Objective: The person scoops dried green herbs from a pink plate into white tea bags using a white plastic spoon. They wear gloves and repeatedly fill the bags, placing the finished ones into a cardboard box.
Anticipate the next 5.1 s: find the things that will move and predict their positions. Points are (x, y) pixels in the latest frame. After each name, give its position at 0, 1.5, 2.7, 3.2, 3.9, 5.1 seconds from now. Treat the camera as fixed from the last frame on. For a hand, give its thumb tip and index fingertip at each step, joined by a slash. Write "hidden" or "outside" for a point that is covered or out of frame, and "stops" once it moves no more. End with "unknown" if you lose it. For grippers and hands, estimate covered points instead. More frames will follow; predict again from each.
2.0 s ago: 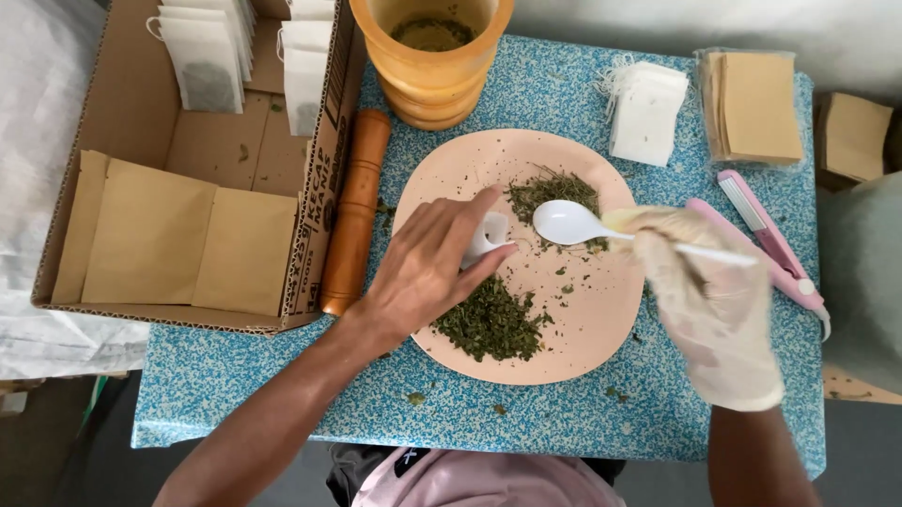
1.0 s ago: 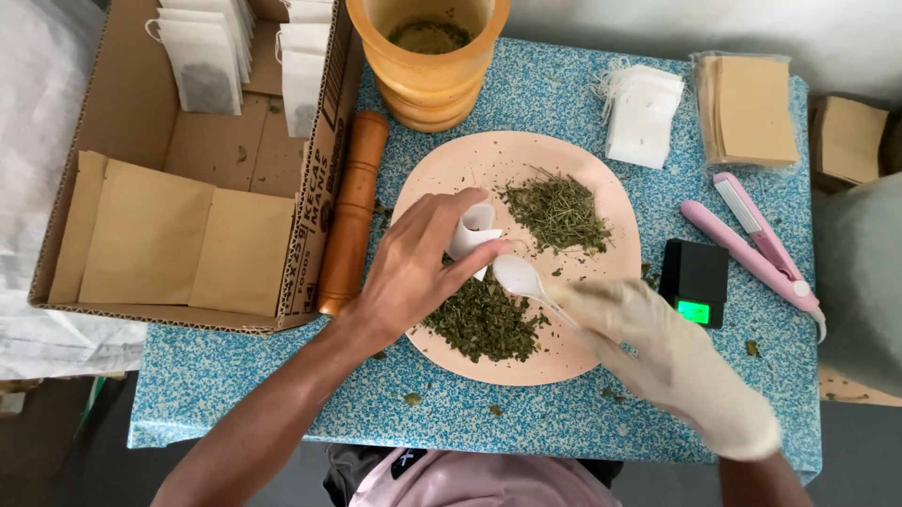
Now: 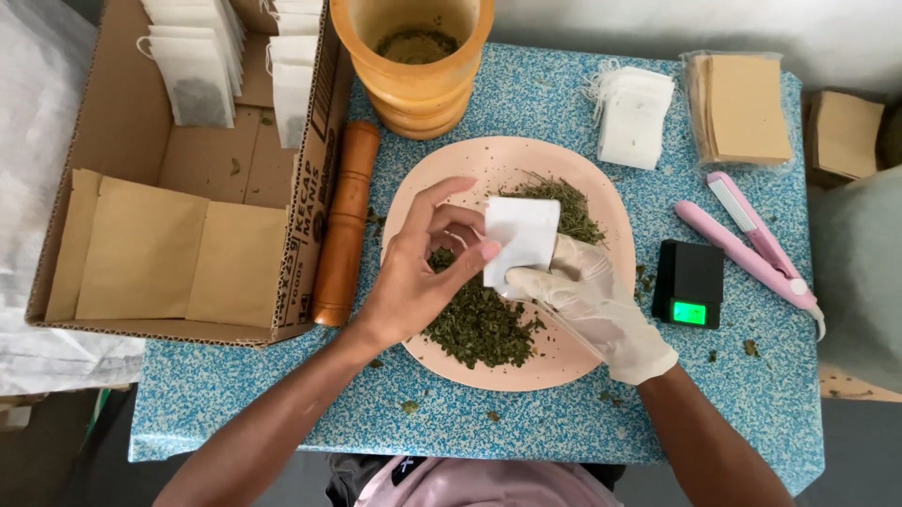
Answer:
white drawstring tea bag: (519, 242) (514, 253) (512, 270) (514, 274) (512, 261) (514, 273)
left hand: (490, 250)/(469, 184) (491, 259)/(482, 202) (493, 267)/(493, 202) (494, 267)/(494, 204) (502, 279)/(495, 199) (504, 280)/(519, 221)
right hand: (495, 283)/(498, 253) (500, 275)/(514, 260) (526, 264)/(529, 255) (526, 256)/(532, 258) (529, 271)/(537, 258) (547, 242)/(561, 236)

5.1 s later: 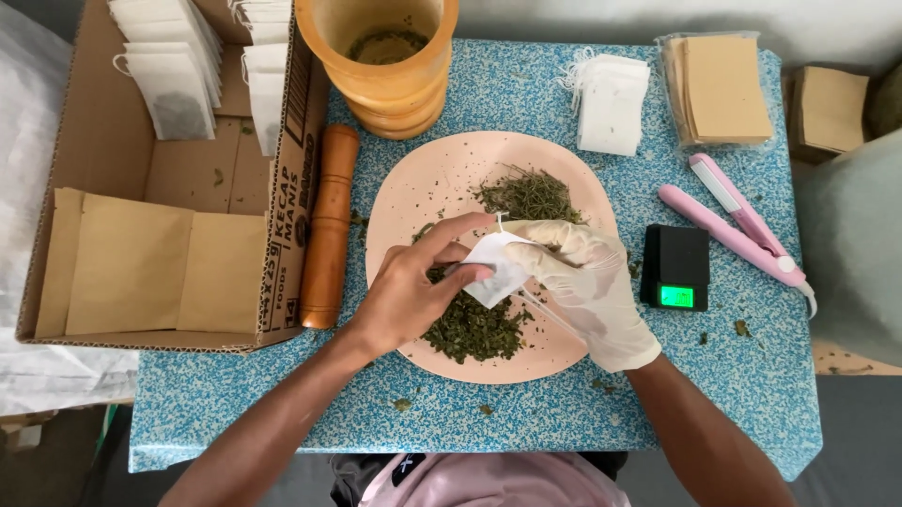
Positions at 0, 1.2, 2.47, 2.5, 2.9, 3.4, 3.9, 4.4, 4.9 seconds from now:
white drawstring tea bag: (496, 266) (691, 244) (690, 245) (690, 245) (710, 222) (528, 277) (510, 248) (176, 102) (247, 114)
left hand: (485, 273)/(495, 214) (479, 266)/(487, 218) (480, 268)/(490, 225) (480, 268)/(489, 224) (490, 280)/(503, 246) (520, 274)/(515, 177) (483, 241)/(490, 248) (93, 38)/(110, 53) (208, 95)/(219, 76)
right hand: (526, 233)/(540, 227) (739, 234)/(796, 204) (744, 235)/(767, 233) (740, 236)/(767, 231) (757, 224)/(771, 191) (555, 259)/(552, 232) (507, 253)/(522, 200) (173, 38)/(174, 31) (277, 52)/(278, 65)

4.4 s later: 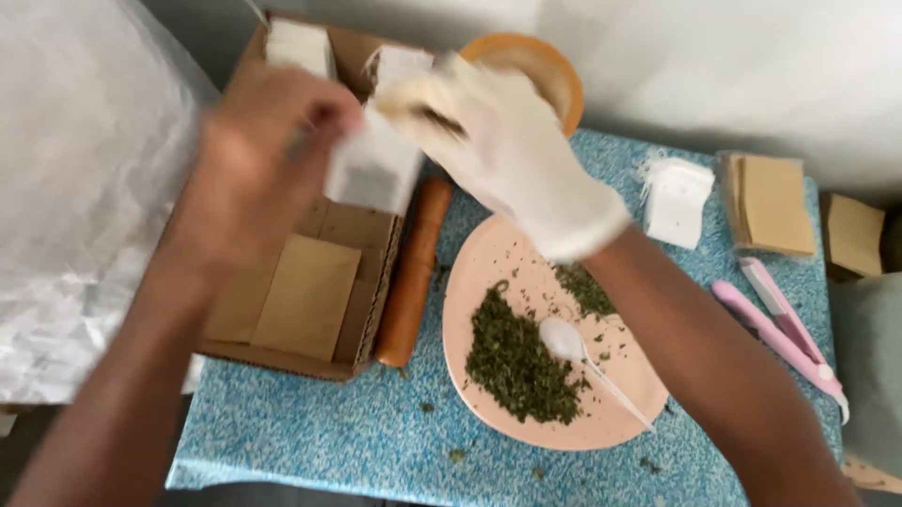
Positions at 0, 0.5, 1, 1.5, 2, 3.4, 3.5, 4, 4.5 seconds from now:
white drawstring tea bag: (374, 163) (372, 166) (373, 159) (397, 127) (393, 154) stops
white drawstring tea bag: (676, 207) (676, 207) (676, 207) (676, 207) (676, 207) (660, 208) (660, 208) (637, 273) (624, 328)
left hand: (349, 113)/(349, 123) (353, 148)/(364, 134) (384, 204)/(386, 94) (354, 144)/(399, 102) (401, 186)/(401, 147) (605, 291)/(608, 269) (596, 291)/(600, 272) (647, 271)/(647, 305) (634, 318)/(618, 326)
right hand: (398, 119)/(383, 108) (408, 119)/(405, 129) (420, 129)/(403, 108) (368, 161)/(403, 194) (532, 276)/(522, 249) (663, 228)/(661, 219) (671, 229)/(670, 216) (671, 301)/(672, 287) (636, 318)/(656, 289)

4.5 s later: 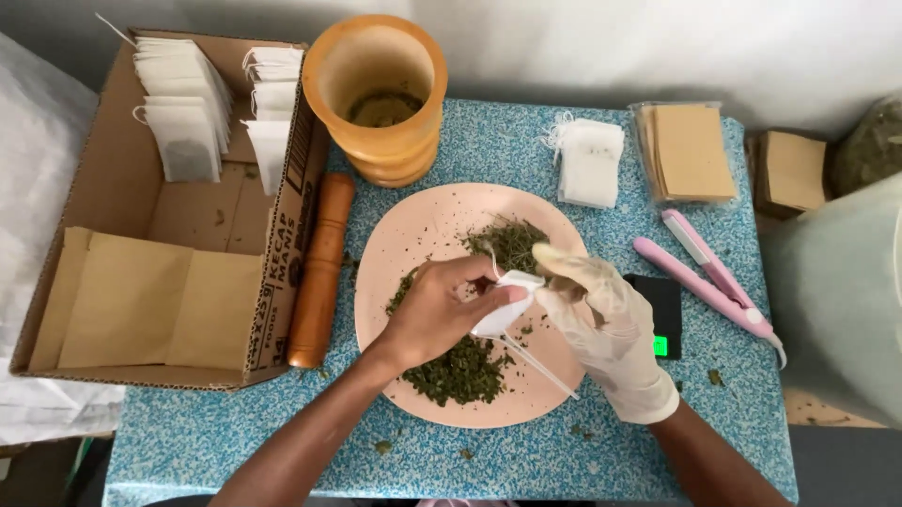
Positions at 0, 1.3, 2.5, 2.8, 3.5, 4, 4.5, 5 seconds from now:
white drawstring tea bag: (505, 304) (503, 317) (503, 312) (502, 320) (510, 316) (510, 333) (511, 322) (511, 322)
left hand: (516, 293)/(504, 303) (503, 323)/(516, 284) (494, 304)/(517, 272) (499, 302)/(518, 268) (522, 342)/(531, 280) (518, 345)/(536, 293) (521, 343)/(530, 295) (513, 341)/(530, 294)
right hand: (527, 293)/(541, 260) (507, 333)/(508, 307) (528, 315)/(533, 306) (531, 314)/(528, 308) (533, 309)/(517, 314) (511, 365)/(513, 328) (514, 361)/(516, 320) (507, 366)/(507, 325)

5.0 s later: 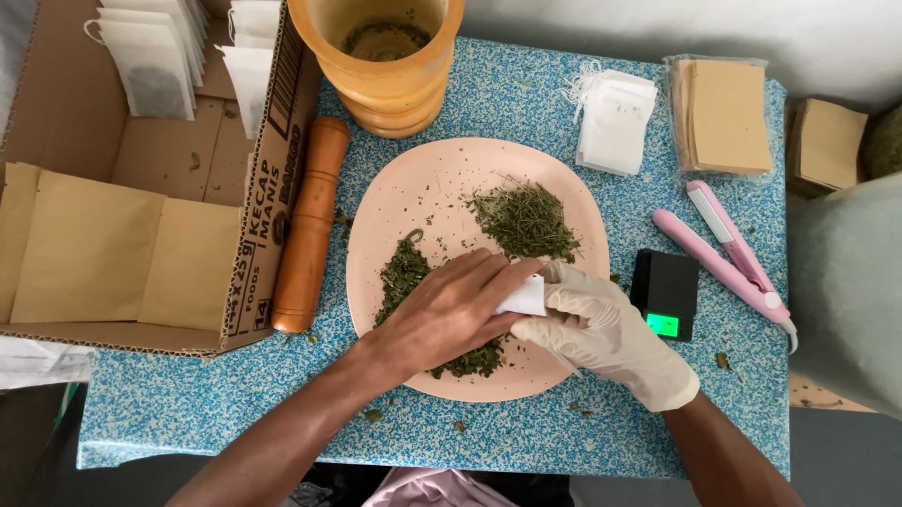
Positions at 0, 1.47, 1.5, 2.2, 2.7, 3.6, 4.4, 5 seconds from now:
white plastic spoon: hidden (509, 279) (513, 278) (504, 267) (517, 281) (584, 246) (539, 244) (500, 253)
white drawstring tea bag: (520, 296) (422, 240) (422, 240) (433, 249) (434, 249) (448, 266) (453, 269) (457, 283)
left hand: (519, 314)/(542, 266) (451, 259)/(441, 218) (450, 260)/(441, 219) (459, 266)/(451, 230) (459, 267)/(451, 233) (469, 293)/(462, 236) (470, 292)/(468, 236) (477, 303)/(474, 251)
right hand: (511, 341)/(513, 297) (524, 302)/(508, 278) (519, 308)/(514, 278) (512, 273)/(501, 270) (527, 278)/(521, 265) (604, 237)/(592, 243) (547, 231)/(527, 224) (503, 246)/(480, 245)

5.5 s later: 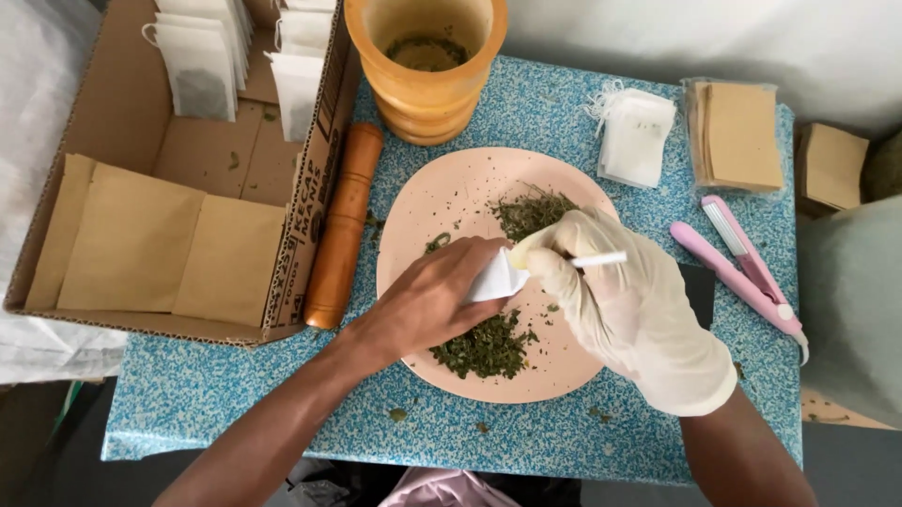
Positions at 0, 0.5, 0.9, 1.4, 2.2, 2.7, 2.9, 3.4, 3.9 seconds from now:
white plastic spoon: (536, 266) (613, 265) (558, 282) (555, 299) (556, 290) (582, 281) (603, 260) (597, 241) (578, 250)
white drawstring tea bag: (493, 279) (491, 270) (476, 255) (475, 253) (476, 255) (473, 252) (477, 258) (486, 270) (487, 273)
left hand: (505, 301)/(505, 246) (511, 291)/(508, 245) (500, 276)/(495, 225) (496, 272)/(493, 223) (498, 277)/(498, 228) (492, 271)/(489, 223) (500, 277)/(491, 227) (505, 296)/(499, 237) (507, 299)/(502, 233)
right hand: (540, 251)/(546, 263) (635, 236)/(599, 247) (573, 278)/(556, 285) (565, 284)/(548, 293) (567, 268)/(549, 282) (609, 251)/(581, 268) (637, 240)/(613, 247) (628, 222)/(604, 236) (590, 244)/(567, 238)

